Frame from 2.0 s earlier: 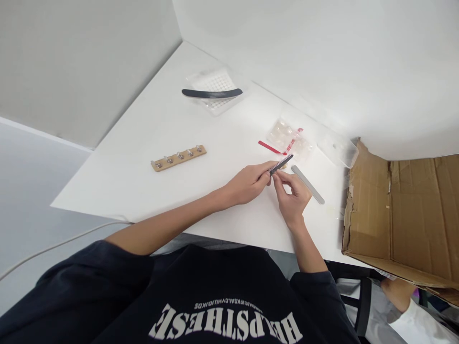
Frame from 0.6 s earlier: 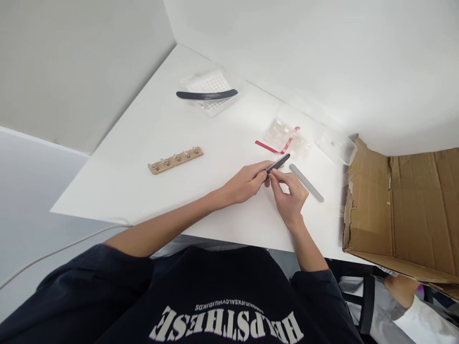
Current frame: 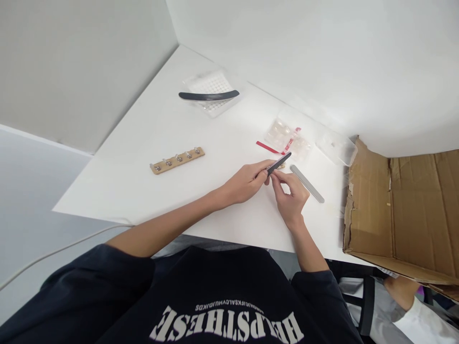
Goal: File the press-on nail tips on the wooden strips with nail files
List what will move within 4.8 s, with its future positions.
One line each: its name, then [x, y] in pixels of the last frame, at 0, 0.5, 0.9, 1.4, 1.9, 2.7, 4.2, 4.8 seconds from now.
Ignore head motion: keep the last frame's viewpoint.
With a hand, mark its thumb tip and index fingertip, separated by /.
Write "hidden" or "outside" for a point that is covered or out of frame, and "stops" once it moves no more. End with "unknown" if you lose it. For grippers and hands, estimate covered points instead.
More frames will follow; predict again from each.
left hand: [267, 171]/[281, 170] [267, 173]/[280, 175] [266, 172]/[280, 173] [266, 170]/[279, 175] [266, 171]/[277, 177] [266, 169]/[278, 174] [267, 170]/[279, 174] [278, 171]/[282, 174]
right hand: [275, 176]/[271, 173] [277, 175]/[272, 173] [277, 176]/[271, 174] [278, 178]/[273, 174] [276, 178]/[271, 173] [276, 179]/[272, 173] [282, 174]/[281, 172] [280, 174]/[276, 173]

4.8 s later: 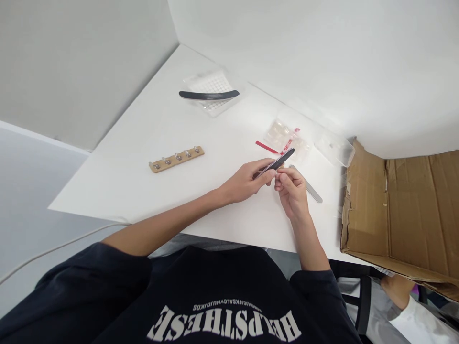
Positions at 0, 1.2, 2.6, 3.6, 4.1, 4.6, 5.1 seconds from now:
left hand: [277, 171]/[281, 174] [269, 175]/[273, 182] [269, 175]/[272, 183] [267, 175]/[274, 183] [277, 169]/[277, 178] [278, 170]/[278, 179] [271, 170]/[277, 182]

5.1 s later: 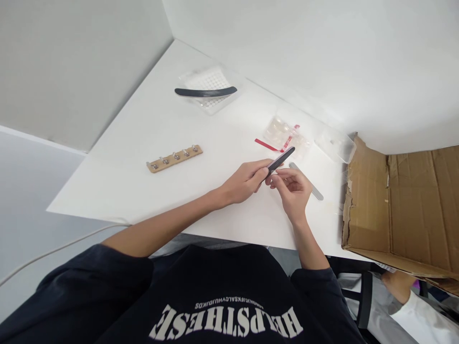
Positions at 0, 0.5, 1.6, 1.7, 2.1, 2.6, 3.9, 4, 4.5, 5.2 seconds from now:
black diamond-shaped nail file: [272, 167] [273, 169] [273, 170] [272, 170] [273, 169] [262, 168] [261, 170] [261, 170] [261, 170] [266, 173]
left hand: [270, 168]/[277, 180] [268, 173]/[269, 185] [269, 173]/[275, 183] [269, 173]/[275, 183] [268, 173]/[277, 181] [265, 164]/[278, 167] [263, 162]/[273, 172] [263, 162]/[273, 172] [262, 163]/[271, 172] [264, 172]/[281, 173]

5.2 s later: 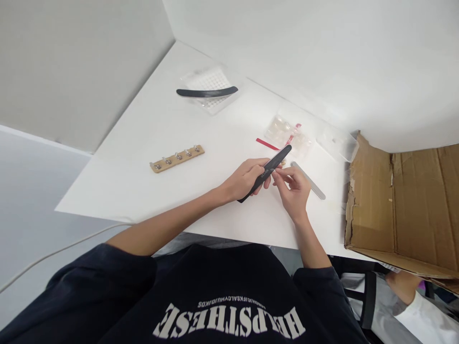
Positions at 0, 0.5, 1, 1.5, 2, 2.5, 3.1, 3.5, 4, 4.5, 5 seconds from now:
black diamond-shaped nail file: [267, 172] [267, 170] [269, 168] [266, 163] [271, 168] [270, 167] [270, 167] [261, 168] stops
press-on nail tip: [275, 170] [275, 170] [277, 170] [279, 168] [274, 171] [280, 169] [280, 169] [285, 167] [282, 169] [280, 170] [278, 172]
left hand: [266, 171]/[282, 172] [266, 169]/[279, 174] [265, 171]/[280, 173] [263, 167]/[277, 173] [265, 170]/[279, 176] [264, 170]/[272, 181] [264, 171]/[268, 182] [265, 163]/[282, 166] [264, 161]/[279, 168] [263, 163]/[277, 169] [265, 164]/[274, 170]
right hand: [274, 175]/[274, 175] [275, 173]/[275, 175] [277, 174]/[277, 174] [279, 172]/[279, 173] [275, 175]/[275, 175] [281, 172]/[281, 172] [280, 172]/[280, 171] [285, 168]/[286, 168] [282, 170]/[283, 169] stops

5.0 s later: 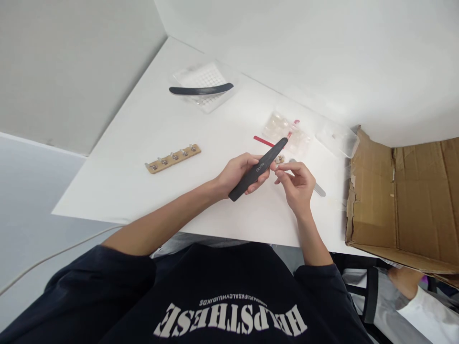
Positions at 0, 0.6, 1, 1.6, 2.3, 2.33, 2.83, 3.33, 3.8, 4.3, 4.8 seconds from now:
black diamond-shaped nail file: [258, 169] [258, 169] [259, 170] [235, 140] [236, 142] [236, 142] [230, 141] stops
small grey nail file: [317, 187] [317, 187] [317, 187] [317, 187] [317, 187] [317, 187] [317, 187] [317, 187] [313, 182] [341, 190] [306, 169]
press-on nail tip: [275, 169] [275, 169] [275, 170] [303, 156] [307, 154] [307, 154] [313, 151] hidden hidden hidden hidden
left hand: [262, 162]/[272, 168] [262, 162]/[270, 168] [262, 162]/[267, 170] [244, 144]/[239, 131] [243, 145]/[240, 137] [243, 144]/[240, 136] [253, 150]/[251, 158] [275, 184]/[259, 189] [277, 185]/[263, 190] [288, 187]/[285, 184] [297, 187]/[290, 185]
right hand: [278, 170]/[279, 169] [276, 170]/[277, 169] [276, 172]/[277, 171] [303, 156]/[302, 158] [308, 154]/[306, 154] [308, 154]/[307, 154] [314, 152]/[311, 152] [316, 156]/[313, 159] [313, 159]/[311, 159] [335, 151]/[327, 162] [319, 157]/[318, 164]

